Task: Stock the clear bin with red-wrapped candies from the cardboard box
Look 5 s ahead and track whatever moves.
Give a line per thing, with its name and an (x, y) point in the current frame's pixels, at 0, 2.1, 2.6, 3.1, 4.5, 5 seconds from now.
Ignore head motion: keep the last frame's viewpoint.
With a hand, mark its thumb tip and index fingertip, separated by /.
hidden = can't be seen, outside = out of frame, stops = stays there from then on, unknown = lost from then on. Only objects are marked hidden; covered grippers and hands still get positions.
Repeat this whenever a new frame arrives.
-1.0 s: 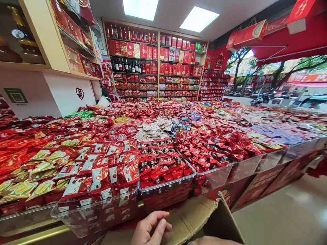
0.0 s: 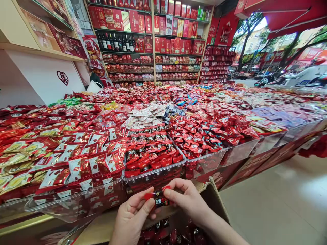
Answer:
red and black wrapped candy: hidden hidden hidden hidden (184, 203) (165, 202)
left hand: (155, 198)/(153, 189) (147, 210)/(151, 205) (147, 212)/(151, 205) (134, 179)/(143, 168) (155, 156)/(159, 154) unknown

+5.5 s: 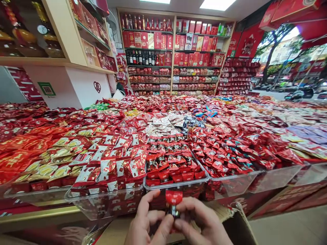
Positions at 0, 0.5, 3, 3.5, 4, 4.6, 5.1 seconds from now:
red and black wrapped candy: (173, 208) (155, 165) hidden hidden hidden hidden hidden
red and black wrapped candy: hidden hidden hidden (182, 232) (173, 235) outside (160, 171)
left hand: (162, 207)/(154, 189) (145, 186)/(149, 176) (151, 187)/(152, 174) outside/(179, 222) (179, 240)/(170, 209) outside/(173, 218) (154, 181)/(158, 173)
right hand: (178, 208)/(176, 203) (158, 168)/(157, 165) unknown

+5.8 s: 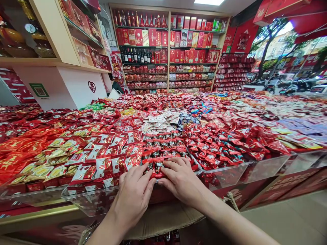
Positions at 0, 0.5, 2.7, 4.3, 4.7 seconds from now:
red and black wrapped candy: hidden hidden hidden (177, 198) (184, 183)

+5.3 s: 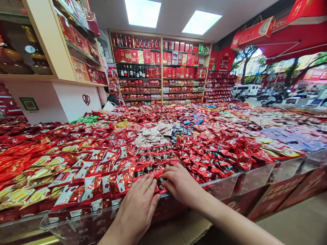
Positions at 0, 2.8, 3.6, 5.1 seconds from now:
red and black wrapped candy: hidden hidden outside (172, 180)
left hand: (158, 196)/(159, 180) (151, 184)/(153, 174) outside (170, 196)/(171, 183)

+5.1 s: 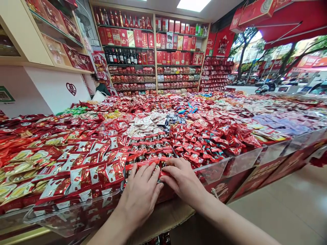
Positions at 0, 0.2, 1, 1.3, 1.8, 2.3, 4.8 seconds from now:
left hand: (161, 184)/(162, 171) (161, 183)/(161, 171) (177, 188)/(171, 163) (177, 187)/(169, 164) (177, 187)/(168, 165) (167, 187)/(158, 166) outside/(169, 229)
right hand: (163, 176)/(162, 173) (165, 172)/(162, 172) (179, 166)/(172, 163) (174, 167)/(177, 171) (175, 166)/(175, 169) (169, 170)/(166, 169) outside

